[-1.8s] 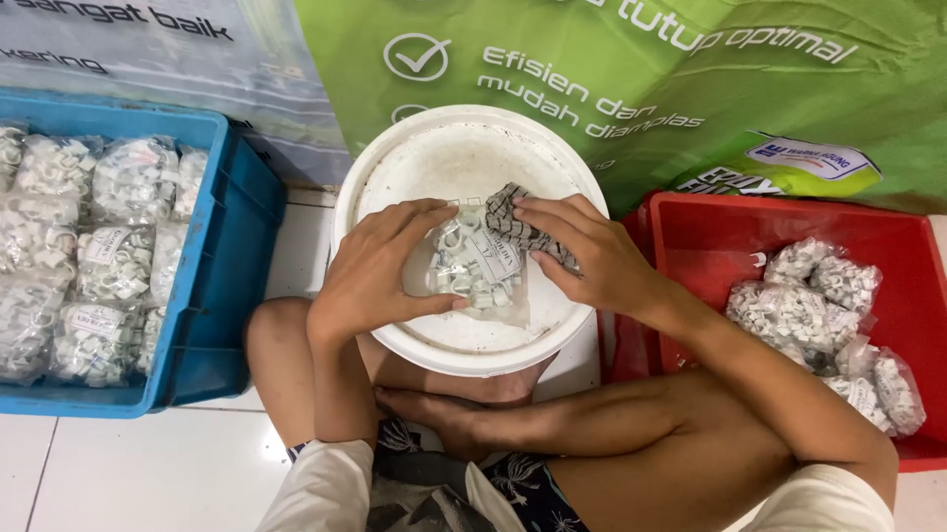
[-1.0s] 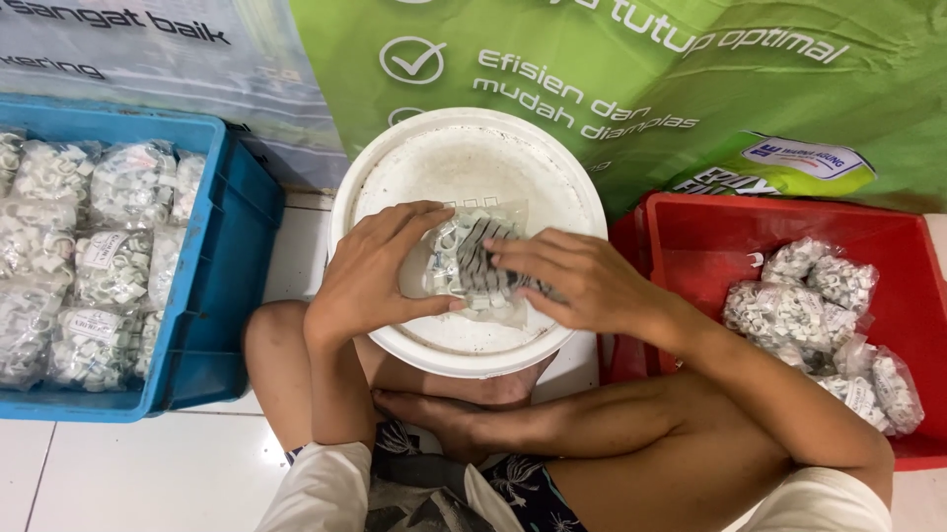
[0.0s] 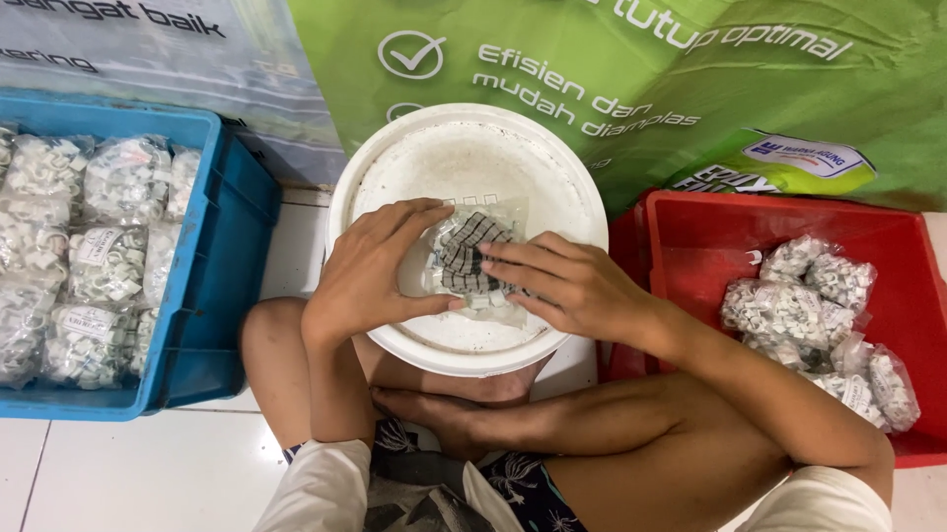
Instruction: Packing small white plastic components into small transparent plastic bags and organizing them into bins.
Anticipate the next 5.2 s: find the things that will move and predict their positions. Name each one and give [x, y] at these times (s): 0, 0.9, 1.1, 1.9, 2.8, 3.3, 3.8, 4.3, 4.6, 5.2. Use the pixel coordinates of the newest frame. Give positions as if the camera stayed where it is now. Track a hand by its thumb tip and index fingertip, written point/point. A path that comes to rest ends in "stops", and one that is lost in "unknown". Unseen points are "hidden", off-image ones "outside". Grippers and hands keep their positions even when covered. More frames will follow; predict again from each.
grey checked cloth: [478, 254] [508, 220] [478, 259] [493, 245] [494, 245] [503, 227] [484, 253] [486, 242] [462, 253] [460, 258]
left hand: [455, 304]/[453, 210] [457, 305]/[454, 210] [457, 306]/[453, 210] [458, 304]/[455, 209] [457, 306]/[453, 209] [458, 304]/[455, 209] [456, 305]/[454, 210] [460, 306]/[454, 209] [458, 307]/[449, 203] [447, 306]/[436, 181]
right hand: [506, 289]/[482, 267] [526, 259]/[506, 225] [513, 297]/[484, 273] [519, 274]/[493, 250] [519, 273]/[493, 250] [524, 257]/[502, 232] [518, 283]/[492, 264] [519, 279]/[495, 257] [495, 283]/[472, 262] [488, 291]/[460, 274]

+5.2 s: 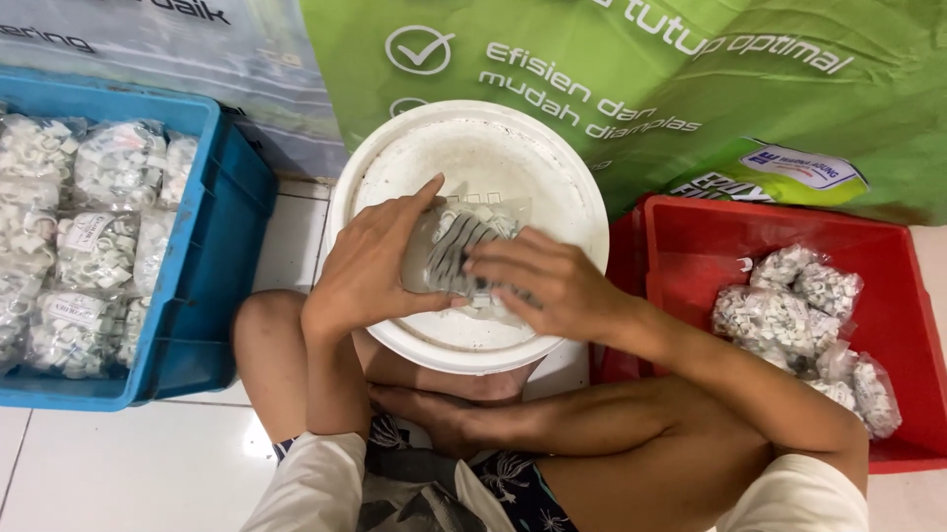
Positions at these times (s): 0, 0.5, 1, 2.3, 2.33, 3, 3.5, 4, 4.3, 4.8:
grey checked cloth: [465, 256] [478, 267] [483, 278] [490, 289] [487, 291] [492, 248] [479, 237] [445, 266] [474, 205] [471, 246]
right hand: [492, 289]/[464, 272] [497, 296]/[482, 278] [495, 311]/[488, 292] [501, 322]/[498, 315] [502, 320]/[499, 314] [504, 270]/[494, 259] [496, 270]/[475, 253] [471, 295]/[447, 288] [498, 230]/[479, 213] [497, 274]/[475, 261]

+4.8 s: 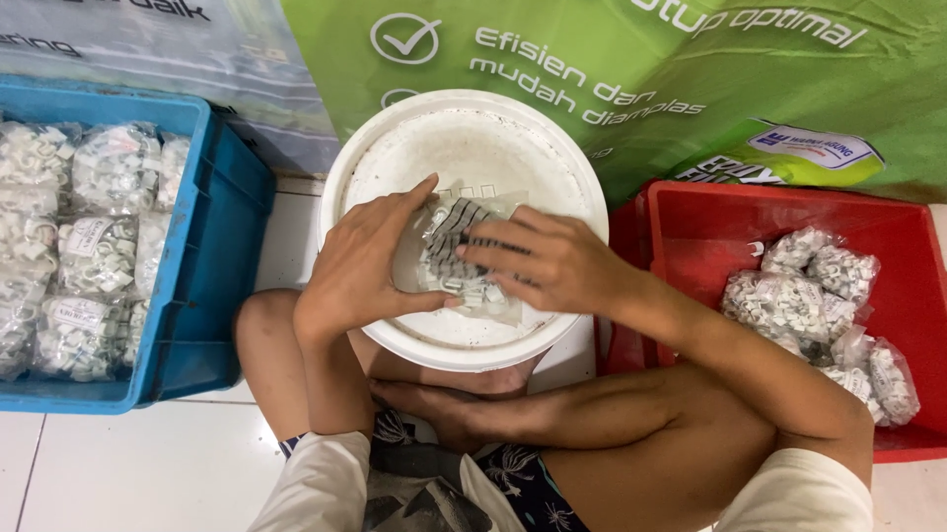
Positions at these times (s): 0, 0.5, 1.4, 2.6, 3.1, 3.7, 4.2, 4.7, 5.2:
grey checked cloth: [462, 242] [490, 220] [493, 222] [455, 259] [462, 245] [466, 239] [455, 267] [475, 266] [495, 247]
right hand: [489, 270]/[466, 257] [501, 247]/[488, 229] [505, 247]/[496, 230] [485, 285]/[456, 272] [488, 272]/[459, 255] [492, 269]/[467, 252] [486, 295]/[460, 281] [497, 291]/[480, 277] [508, 276]/[501, 262]

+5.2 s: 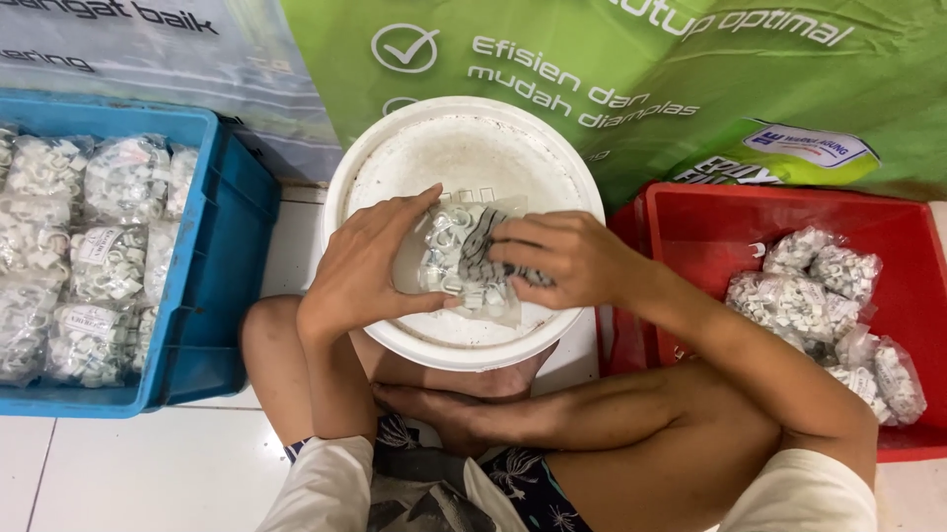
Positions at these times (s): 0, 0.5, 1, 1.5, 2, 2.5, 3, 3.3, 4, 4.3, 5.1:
grey checked cloth: [493, 248] [501, 247] [498, 249] [488, 268] [494, 260] [497, 235] [496, 230] [493, 236] [480, 262] [490, 249] [498, 230]
right hand: [506, 276]/[499, 262] [515, 270]/[512, 265] [512, 273]/[508, 269] [504, 292]/[499, 290] [508, 285]/[496, 280] [508, 261]/[498, 248] [506, 260]/[498, 247] [504, 261]/[496, 249] [498, 289]/[487, 277] [502, 278]/[492, 265] [510, 261]/[501, 249]

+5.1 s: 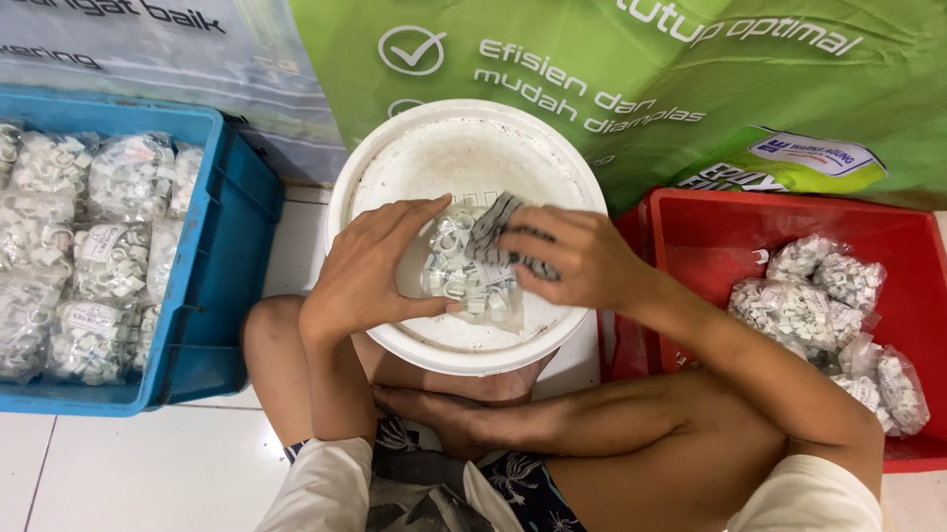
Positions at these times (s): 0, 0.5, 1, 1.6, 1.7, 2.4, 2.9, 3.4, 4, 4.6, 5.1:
grey checked cloth: [502, 232] [492, 258] [485, 268] [499, 227] [497, 230] [473, 238] [487, 226] [485, 237] [476, 261] [492, 236] [479, 260]
right hand: [514, 263]/[505, 251] [506, 286]/[497, 275] [501, 300]/[490, 288] [509, 253]/[502, 241] [510, 259]/[499, 247] [501, 264]/[473, 252] [506, 257]/[484, 241] [509, 263]/[486, 254] [502, 287]/[477, 276] [511, 267]/[491, 250] [501, 291]/[481, 275]

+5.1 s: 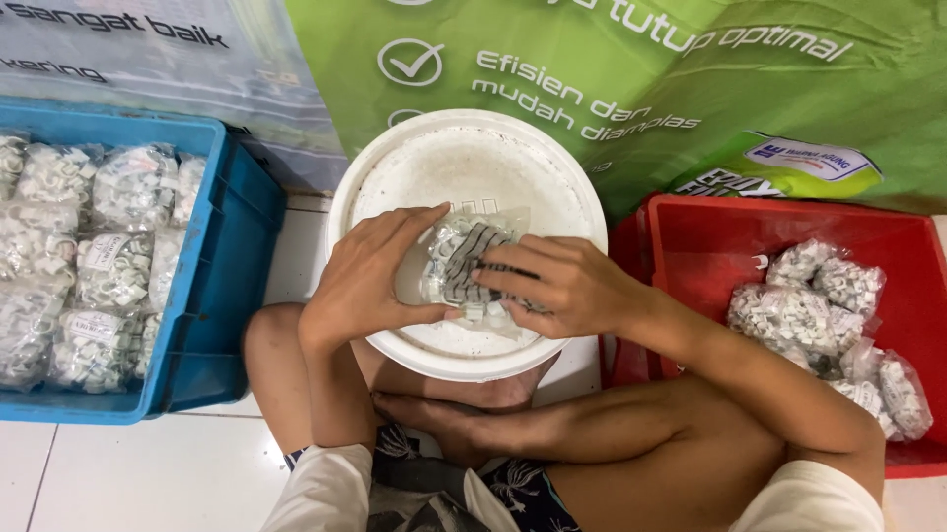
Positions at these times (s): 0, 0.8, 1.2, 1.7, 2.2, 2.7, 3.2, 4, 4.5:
grey checked cloth: [478, 266] [506, 230] [508, 217] [486, 230] [496, 217] [496, 218] [458, 280] [498, 222] [465, 231]
right hand: [500, 296]/[480, 281] [514, 257]/[504, 238] [517, 241]/[504, 220] [506, 266]/[484, 249] [509, 251]/[494, 225] [508, 248]/[494, 221] [491, 308]/[464, 299] [510, 253]/[499, 227] [487, 257]/[464, 241]

